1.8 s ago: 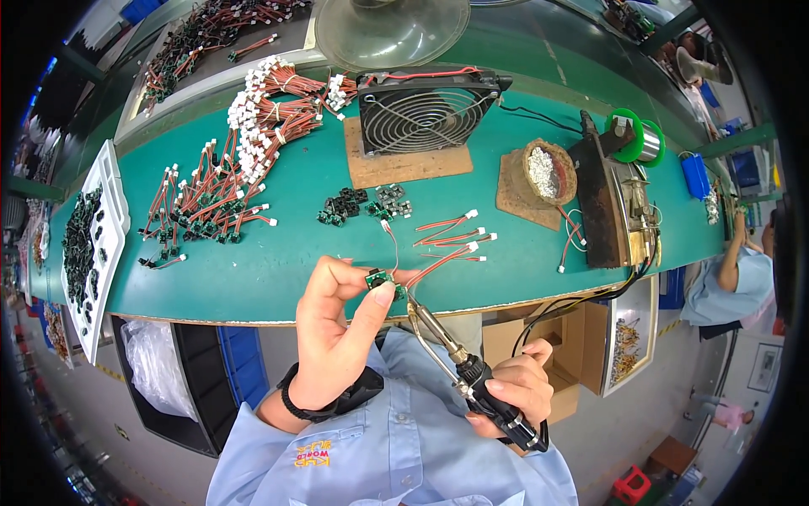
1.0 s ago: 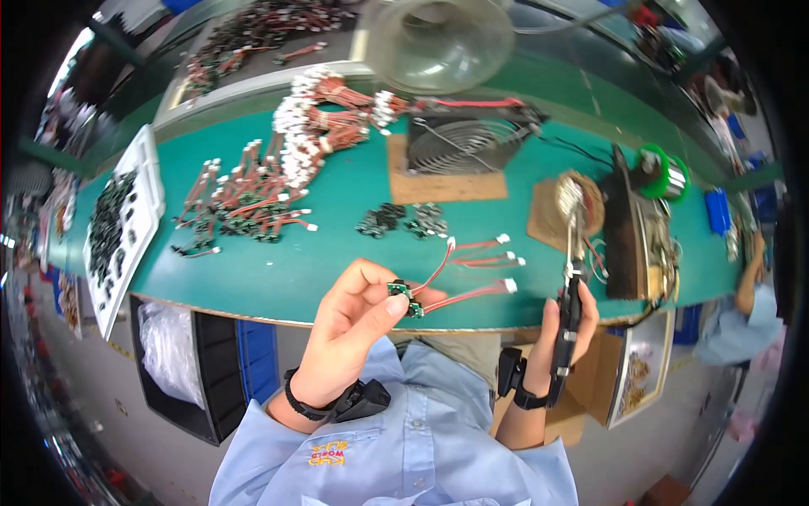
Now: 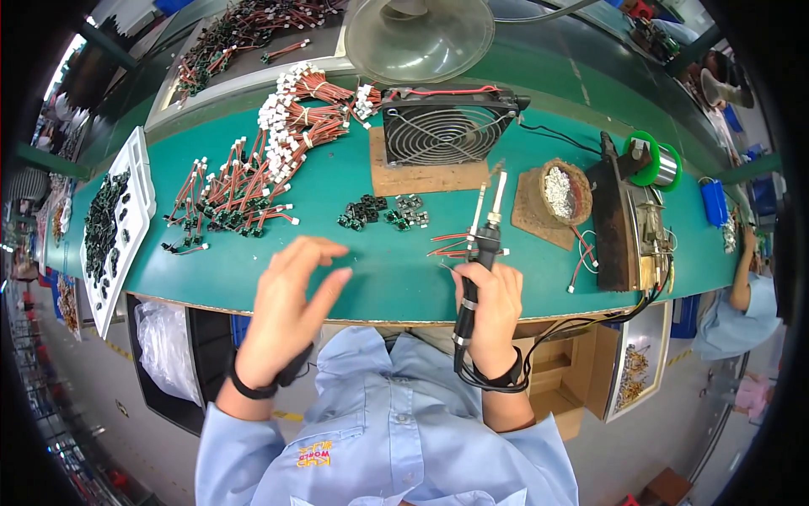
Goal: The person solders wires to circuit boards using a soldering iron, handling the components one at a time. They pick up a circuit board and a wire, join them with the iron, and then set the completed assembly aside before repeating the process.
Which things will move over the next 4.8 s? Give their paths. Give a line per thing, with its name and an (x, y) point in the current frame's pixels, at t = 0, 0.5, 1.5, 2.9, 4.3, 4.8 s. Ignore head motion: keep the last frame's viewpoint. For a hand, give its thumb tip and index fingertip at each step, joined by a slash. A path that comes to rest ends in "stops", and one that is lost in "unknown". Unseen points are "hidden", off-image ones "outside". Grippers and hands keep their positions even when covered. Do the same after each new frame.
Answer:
black soldering iron: (482, 253) (521, 273) (464, 291) (463, 287) (463, 379) (462, 374)
small green circuit board: hidden (352, 250) (405, 343) (409, 344) (391, 290) (392, 291)
red wire with white connector: hidden hidden (433, 352) (440, 350) (429, 266) (430, 268)
left hand: (343, 276)/(342, 254) (343, 264)/(338, 250) (395, 338)/(412, 324) (399, 339)/(410, 325) (388, 291)/(376, 281) (391, 292)/(379, 283)
right hand: (461, 277)/(462, 265) (473, 300)/(507, 282) (420, 353)/(454, 318) (421, 353)/(451, 310) (446, 408)/(459, 385) (447, 406)/(459, 382)

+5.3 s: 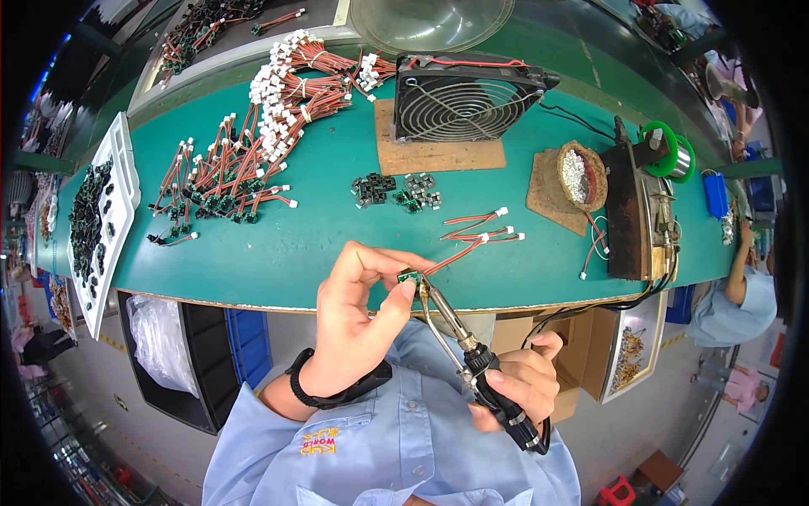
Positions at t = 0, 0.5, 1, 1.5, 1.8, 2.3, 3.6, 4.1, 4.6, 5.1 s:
black soldering iron: (483, 366) (481, 370) (510, 366) (534, 247) (518, 246) (510, 236) (519, 291) (505, 298) (521, 283) (506, 280)
small green circuit board: (412, 282) (411, 283) (411, 283) (361, 277) (373, 297) (356, 304) (433, 342) (432, 330) (431, 316) (432, 320)
red wire with white connector: (455, 257) (455, 256) (456, 256) (413, 246) (431, 272) (419, 281) (463, 316) (467, 306) (472, 295) (467, 303)
red wire with white connector: hidden hidden hidden hidden hidden hidden (467, 328) (463, 326) (461, 328) (482, 344)
left hand: (411, 284)/(397, 274) (409, 284)/(395, 274) (407, 282)/(392, 271) (348, 275)/(342, 266) (356, 289)/(352, 277) (341, 299)/(337, 285) (437, 329)/(437, 328) (440, 329)/(446, 323) (431, 328)/(436, 301) (414, 314)/(434, 292)
right hand: (465, 399)/(483, 374) (463, 400)/(482, 379) (485, 392)/(511, 368) (514, 264)/(523, 246) (501, 267)/(500, 248) (501, 268)/(496, 249) (476, 327)/(498, 315) (469, 338)/(487, 320) (471, 332)/(519, 294) (447, 346)/(502, 309)

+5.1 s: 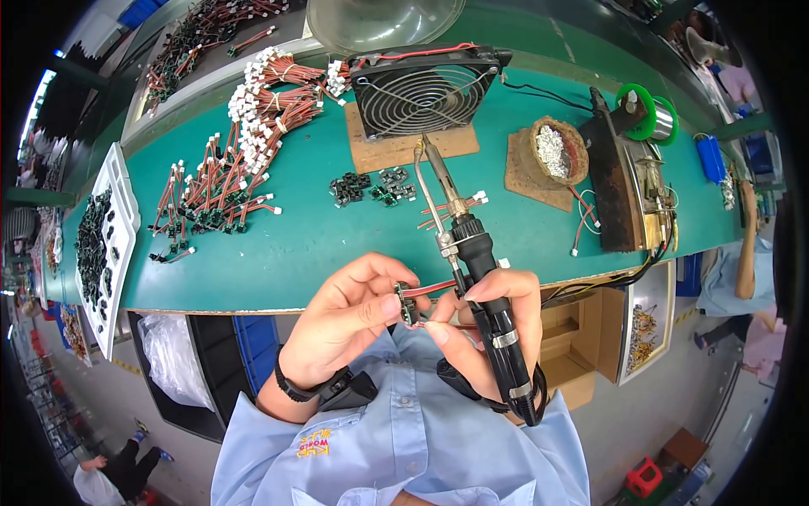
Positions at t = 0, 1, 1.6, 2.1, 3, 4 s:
black soldering iron: (478, 259) (460, 268) (457, 267) (453, 263) (459, 257) (459, 275)
small green circuit board: (407, 306) (404, 308) (402, 309) (400, 308) (406, 308) (391, 290)
red wire with white connector: (441, 286) (432, 296) (430, 299) (427, 299) (432, 296) hidden
red wire with white connector: (460, 326) (443, 334) (444, 334) (441, 333) (448, 328) hidden
left hand: (388, 301)/(408, 279) (387, 299)/(407, 280) (384, 301)/(401, 282) (386, 304)/(398, 280) (391, 306)/(402, 279) (383, 294)/(390, 277)
right hand: (427, 331)/(474, 289) (414, 337)/(457, 301) (418, 338)/(452, 298) (418, 338)/(451, 295) (421, 336)/(454, 286) (418, 317)/(443, 268)

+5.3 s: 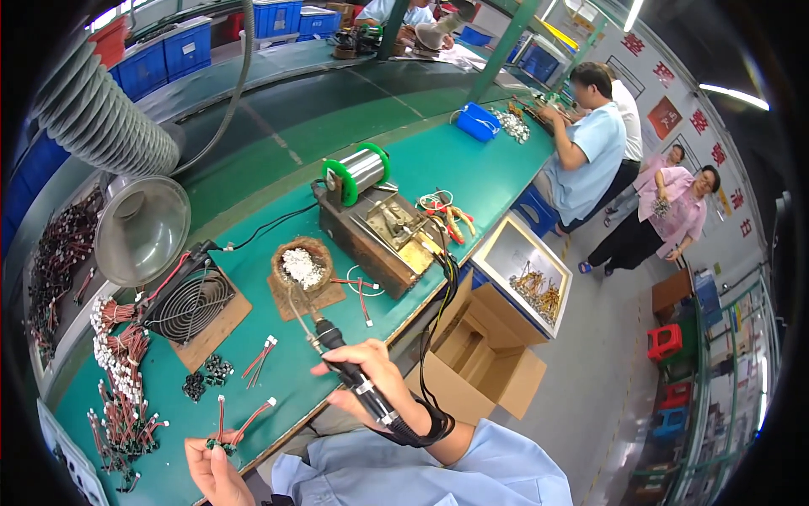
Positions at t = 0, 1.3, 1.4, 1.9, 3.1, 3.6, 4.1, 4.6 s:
black soldering iron: (344, 362) (338, 443) (336, 444) (339, 441) (344, 441) (348, 444) (369, 326) (348, 334)
small green circuit board: (220, 447) (231, 425) (230, 425) hidden (239, 424) (236, 422) (235, 439) (229, 436)
red wire with white connector: (221, 419) (224, 400) (222, 400) hidden (227, 398) (227, 398) (234, 406) (219, 394)
red wire with white connector: (253, 419) (253, 394) (251, 395) hidden (258, 392) (258, 390) (271, 414) (247, 403)
left hand: (220, 446)/(216, 436) (232, 428)/(228, 427) (232, 428)/(227, 429) unknown
right hand: (322, 403)/(328, 359) (355, 467)/(339, 445) (352, 468)/(336, 446) (355, 466)/(338, 443) (362, 475)/(344, 440) (367, 471)/(351, 439) (360, 343)/(366, 306) (344, 355)/(346, 318)

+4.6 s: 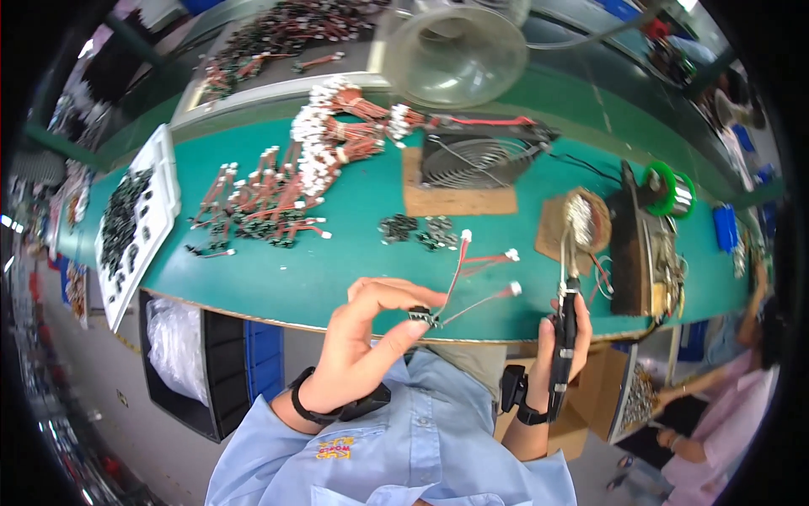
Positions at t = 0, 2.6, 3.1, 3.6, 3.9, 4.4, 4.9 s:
black soldering iron: (568, 310) (539, 303) (556, 315) (561, 315) stops
large bunch of wired circuit boards: (268, 202) hidden (220, 150) (300, 53) stops
small bunch of wired circuit boards: (215, 219) (215, 219) (215, 219) (215, 219) (215, 219) (209, 188) (237, 67)
right hand: (547, 322)/(579, 297) (522, 313)/(554, 297) (530, 330)/(559, 308) (540, 323)/(567, 303) (546, 323)/(574, 301) (545, 319)/(572, 298) (544, 315)/(569, 293)

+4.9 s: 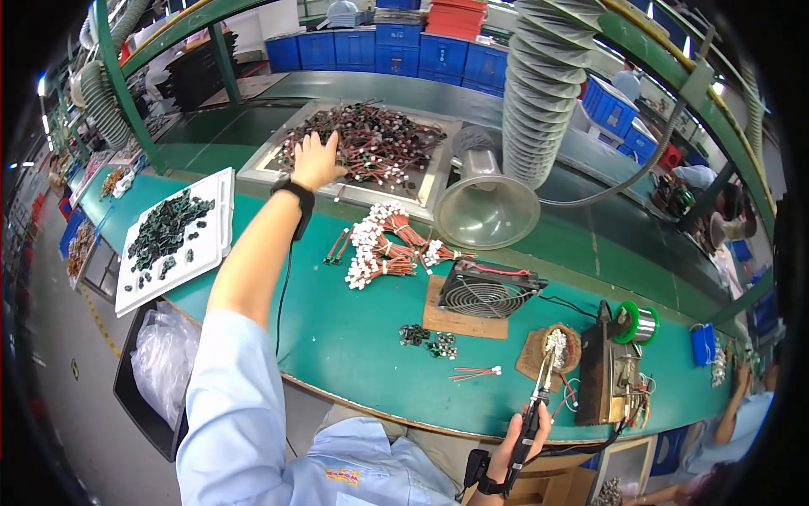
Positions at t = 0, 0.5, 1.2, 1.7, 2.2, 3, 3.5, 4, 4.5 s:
black soldering iron: (532, 415) (534, 419) (535, 412) (512, 406) (509, 370) (503, 392) (523, 418) (511, 439) (510, 430)
small circuit board with red wires: (338, 247) (325, 218) hidden hidden hidden hidden hidden hidden hidden
red wire with white connector: hidden hidden hidden hidden hidden hidden (481, 415) (468, 428) (468, 441)
left hand: (338, 162)/(334, 134) (318, 236)/(309, 224) (422, 349)/(431, 335) (452, 370)/(464, 356) (450, 367)/(453, 356) (442, 377)/(453, 371) (455, 420)/(454, 413) (450, 423)/(452, 418) (449, 433)/(452, 429)
right hand: (517, 419)/(541, 403) (515, 424)/(540, 408) (510, 419)/(531, 405) (497, 403)/(516, 396) (481, 392)/(496, 385) (482, 396)/(498, 388) (505, 414)/(526, 409) (482, 438)/(514, 430) (467, 447)/(502, 436)

